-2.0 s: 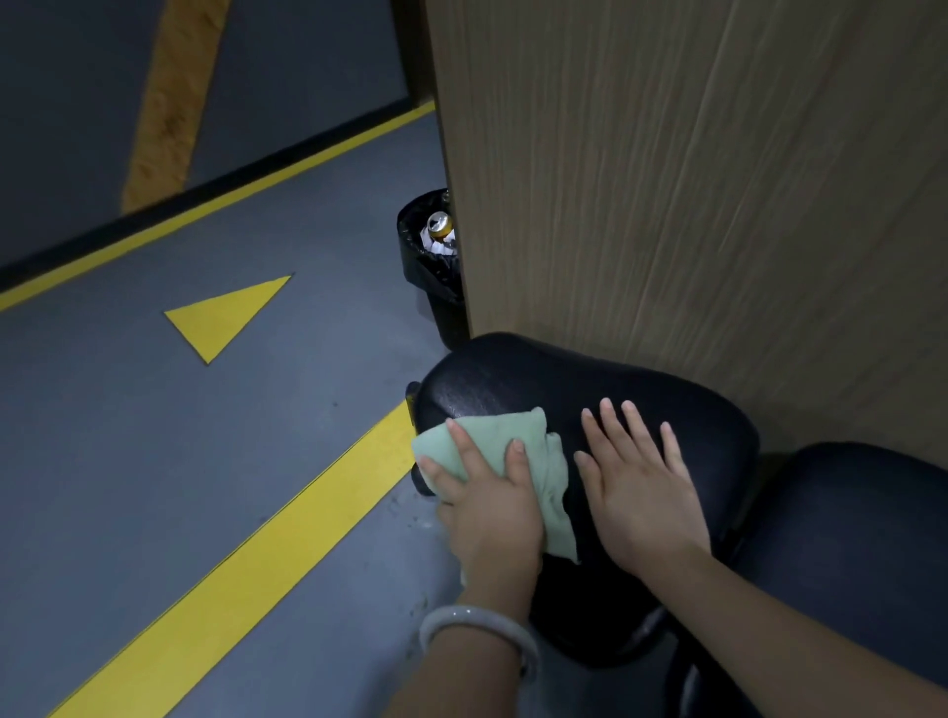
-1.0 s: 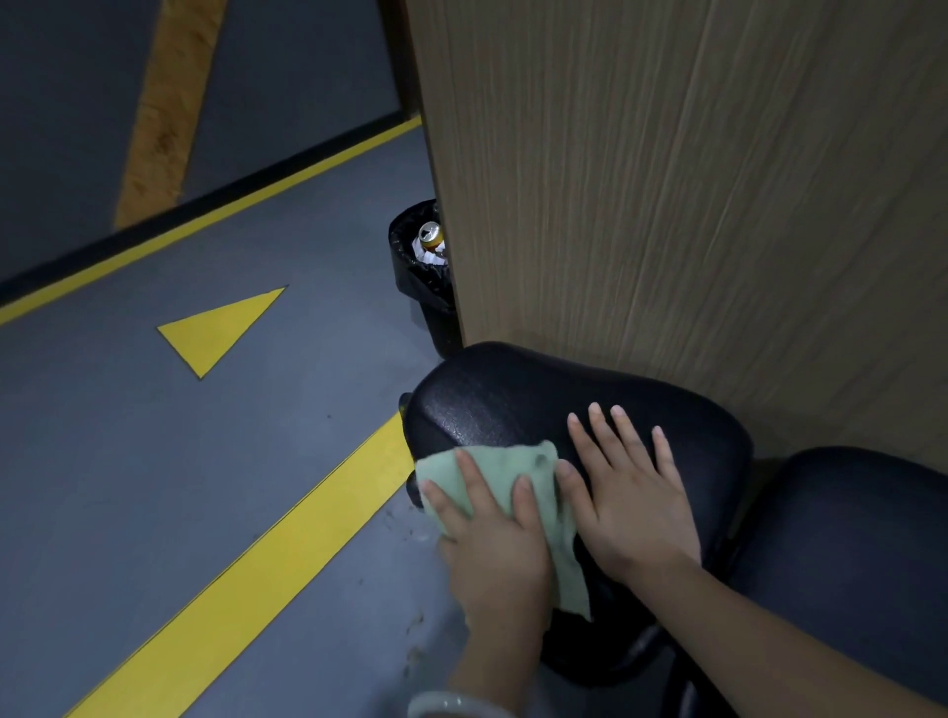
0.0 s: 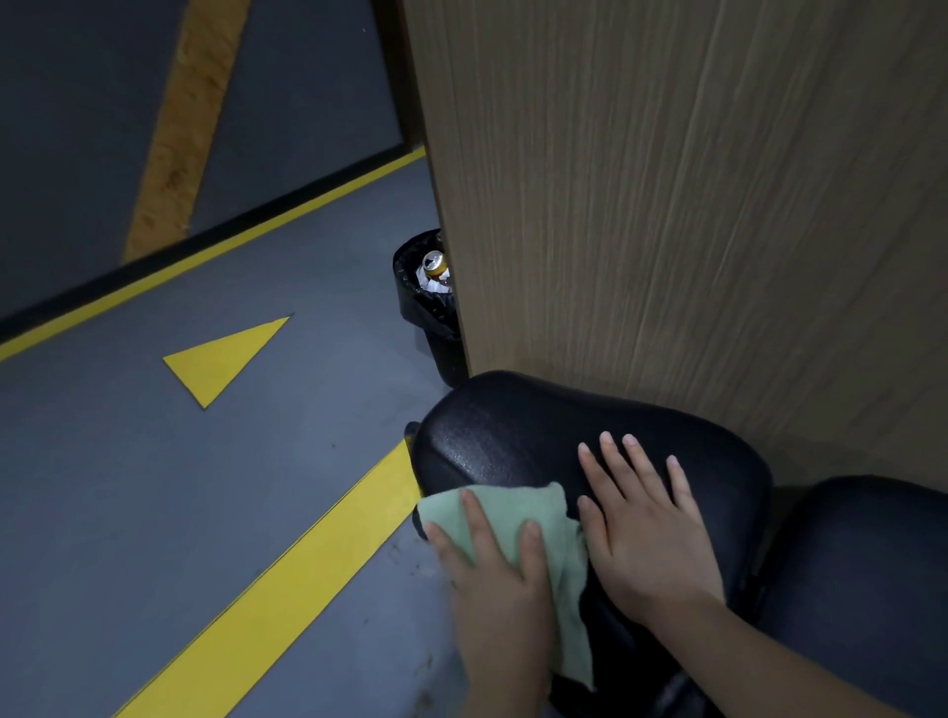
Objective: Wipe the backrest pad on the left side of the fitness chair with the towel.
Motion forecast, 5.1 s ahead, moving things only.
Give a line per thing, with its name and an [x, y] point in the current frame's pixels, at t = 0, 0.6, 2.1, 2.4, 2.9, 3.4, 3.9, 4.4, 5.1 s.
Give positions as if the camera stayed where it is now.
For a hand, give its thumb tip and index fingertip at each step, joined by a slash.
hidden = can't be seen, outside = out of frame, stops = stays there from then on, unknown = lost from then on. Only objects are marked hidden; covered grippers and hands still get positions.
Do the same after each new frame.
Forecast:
light green towel: [511, 561] [464, 465] [468, 437] [459, 423] [457, 433] [476, 427] [489, 420] [484, 419] [488, 405]
left hand: [524, 519]/[459, 487] [473, 436]/[434, 412] [489, 419]/[484, 376] [480, 406]/[487, 362] [480, 429]/[499, 389] [513, 425]/[533, 371] [519, 410]/[524, 361] [505, 420]/[517, 374] [515, 410]/[539, 364]
right hand: [589, 497]/[596, 459] [585, 487]/[593, 457] [574, 481]/[584, 458] [573, 478]/[583, 443] [571, 477]/[583, 443] [573, 480]/[577, 459] [566, 482]/[580, 448] [553, 520]/[578, 457] [553, 524]/[570, 452]

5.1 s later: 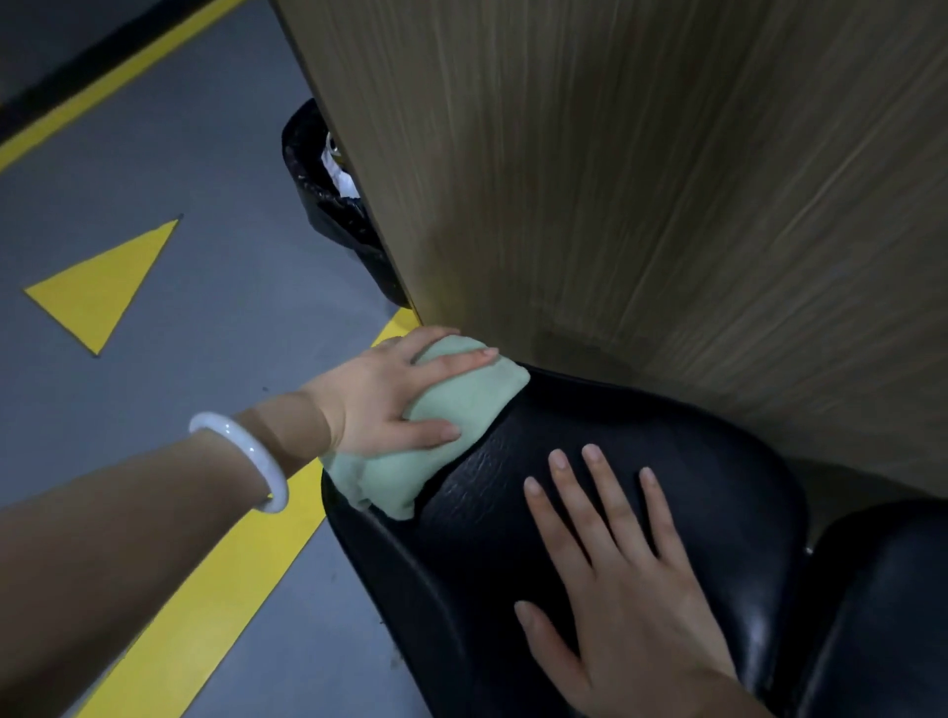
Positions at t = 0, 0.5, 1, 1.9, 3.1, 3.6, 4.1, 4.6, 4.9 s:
light green towel: [422, 423] [395, 452] [430, 443] [440, 429] [464, 410] [512, 406] [483, 426] [469, 433] [508, 413]
left hand: [462, 430]/[493, 347] [421, 474]/[450, 382] [467, 444]/[472, 355] [478, 445]/[515, 361] [506, 418]/[532, 347] [578, 415]/[600, 357] [530, 445]/[564, 381] [518, 467]/[548, 395] [564, 436]/[604, 371]
right hand: [521, 599]/[540, 481] [523, 599]/[540, 478] [528, 556]/[540, 470] [523, 541]/[563, 462] [528, 550]/[572, 448] [527, 551]/[572, 449] [530, 549]/[585, 446] [552, 525]/[615, 459] [546, 515]/[629, 449]

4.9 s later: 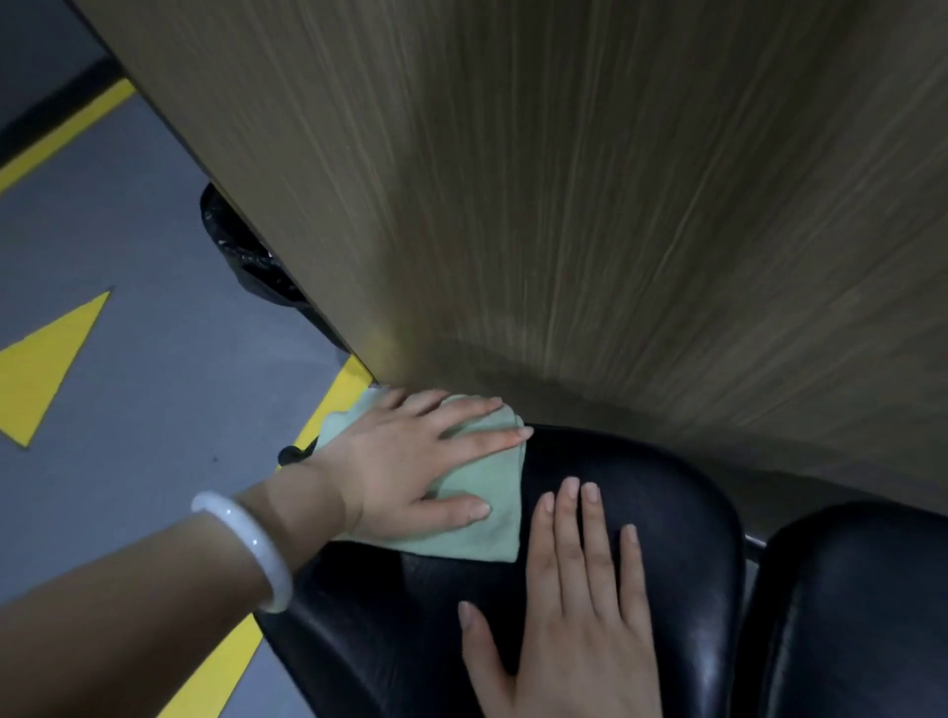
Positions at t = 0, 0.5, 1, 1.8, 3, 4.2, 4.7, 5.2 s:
light green towel: [430, 475] [382, 517] [431, 486] [386, 506] [446, 593] [432, 479] [568, 566] [487, 524]
left hand: [487, 493]/[525, 416] [410, 561]/[457, 488] [489, 516]/[535, 435] [451, 536]/[475, 454] [360, 556]/[346, 486] [458, 620]/[388, 568] [472, 626]/[399, 566] [477, 633]/[397, 578]
right hand: [478, 581]/[558, 495] [455, 616]/[560, 506] [446, 615]/[550, 507] [455, 593]/[551, 502] [419, 507]/[401, 434] [362, 477]/[356, 408] [515, 577]/[465, 498] [460, 553]/[400, 485]

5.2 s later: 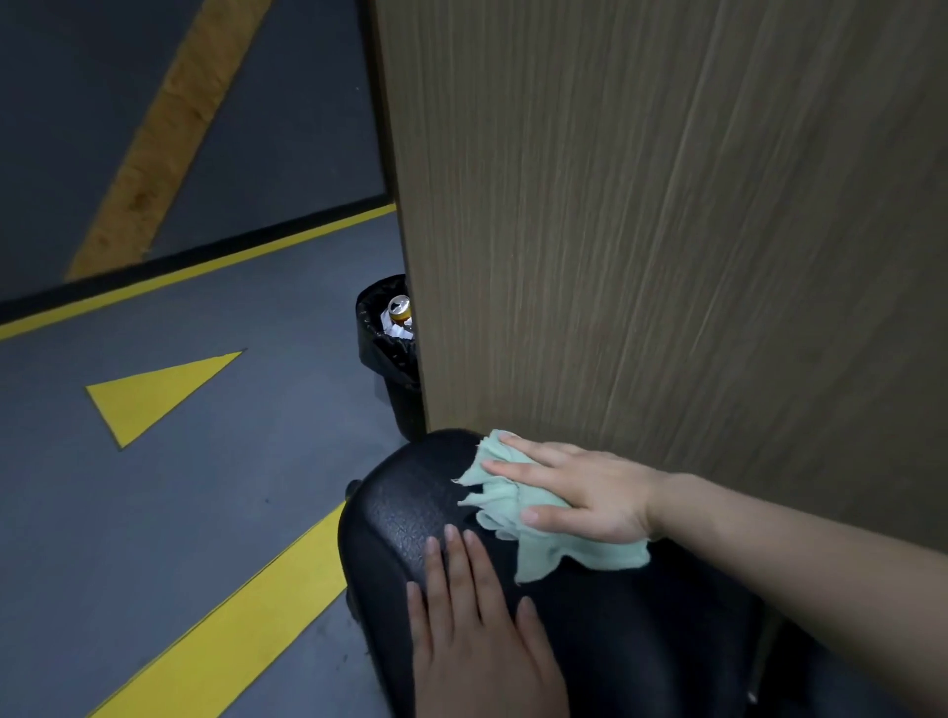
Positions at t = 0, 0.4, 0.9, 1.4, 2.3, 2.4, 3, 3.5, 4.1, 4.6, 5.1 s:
light green towel: [545, 508] [639, 547] [665, 565] [580, 527] [661, 566] [664, 591] [658, 552] [656, 609] [657, 650] [651, 564] [646, 629]
left hand: [519, 601]/[466, 533] [515, 604]/[466, 542] [514, 598]/[464, 541] [519, 597]/[468, 537] [517, 595]/[468, 537] [520, 596]/[471, 538] [524, 591]/[475, 539] [523, 598]/[482, 529] [523, 588]/[488, 523] [524, 590]/[496, 545] [524, 592]/[504, 537]
right hand: [521, 521]/[484, 466] [616, 568]/[561, 502] [654, 589]/[603, 506] [562, 536]/[522, 473] [620, 544]/[630, 479] [609, 570]/[633, 500] [631, 527]/[659, 479] [592, 577]/[629, 510] [595, 653]/[617, 539] [600, 533]/[609, 474] [589, 603]/[597, 521]

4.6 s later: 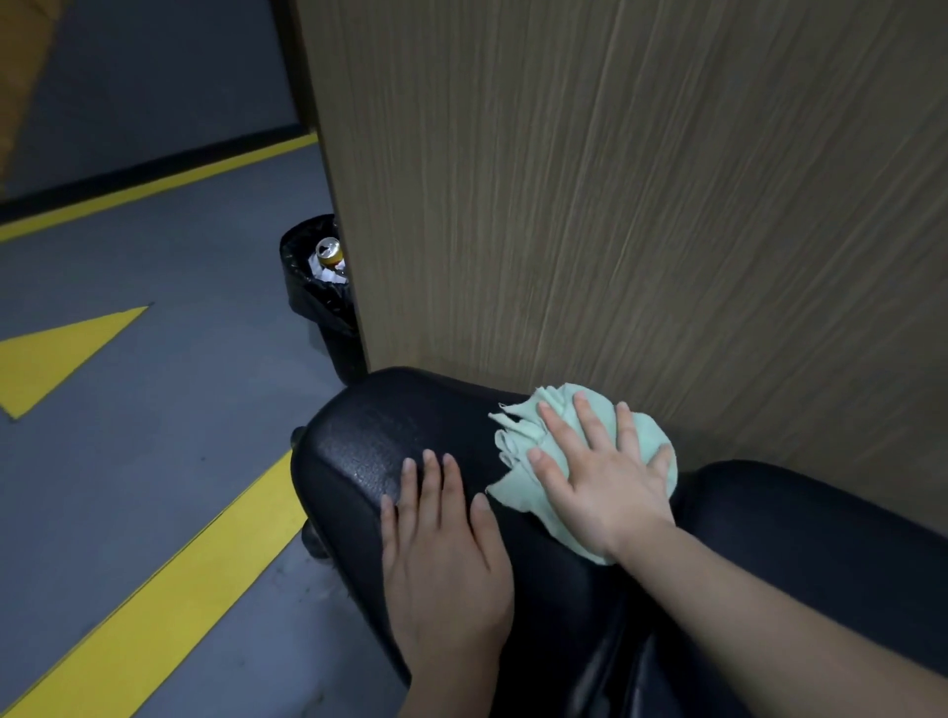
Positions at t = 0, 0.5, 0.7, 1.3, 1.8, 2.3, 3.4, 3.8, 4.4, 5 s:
light green towel: [579, 463] [575, 512] [585, 458] [571, 572] [539, 590] [507, 620] [385, 497] [449, 613] [410, 534] [466, 519]
left hand: [473, 496]/[447, 464] [474, 495]/[453, 455] [476, 487]/[456, 457] [468, 503]/[446, 435] [617, 587]/[589, 512] [579, 568]/[524, 494] [416, 442]/[361, 412] [476, 568]/[403, 516] [441, 483]/[383, 441] [519, 464]/[472, 418]
right hand: [537, 443]/[544, 394] [529, 497]/[534, 433] [542, 437]/[546, 391] [527, 564]/[512, 516] [713, 562]/[693, 484] [726, 586]/[728, 505] [707, 572]/[721, 490] [674, 568]/[694, 533] [673, 560]/[695, 523] [669, 556]/[692, 516]

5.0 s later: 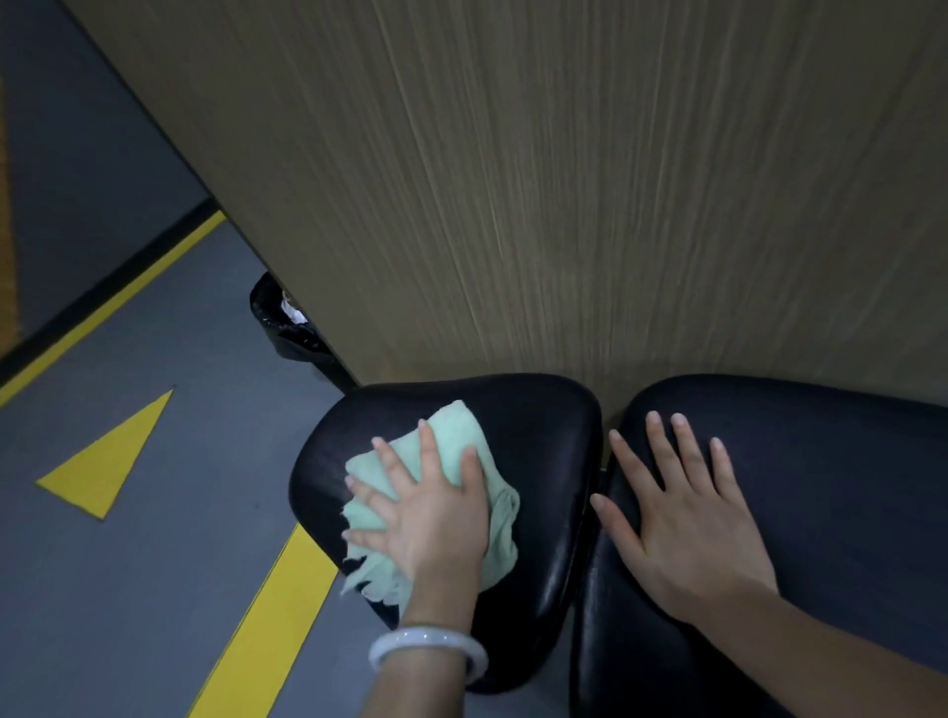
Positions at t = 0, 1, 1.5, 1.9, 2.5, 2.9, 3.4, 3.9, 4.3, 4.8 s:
light green towel: [431, 505] [494, 574] [517, 525] [534, 469] [538, 469] [531, 436] [691, 496] [650, 452] [640, 505] [639, 477]
left hand: [463, 446]/[418, 418] [574, 553]/[546, 497] [588, 485]/[571, 442] [590, 422]/[561, 371] [452, 483]/[428, 440] [444, 483]/[421, 439] [450, 482]/[427, 437] stops
right hand: [602, 487]/[630, 443] [606, 473]/[627, 433] [620, 470]/[631, 432] [626, 461]/[628, 431] [480, 483]/[473, 416] [486, 432]/[470, 405] [617, 531]/[596, 448] [594, 467]/[574, 382] [559, 551]/[562, 450] [574, 496]/[554, 412]

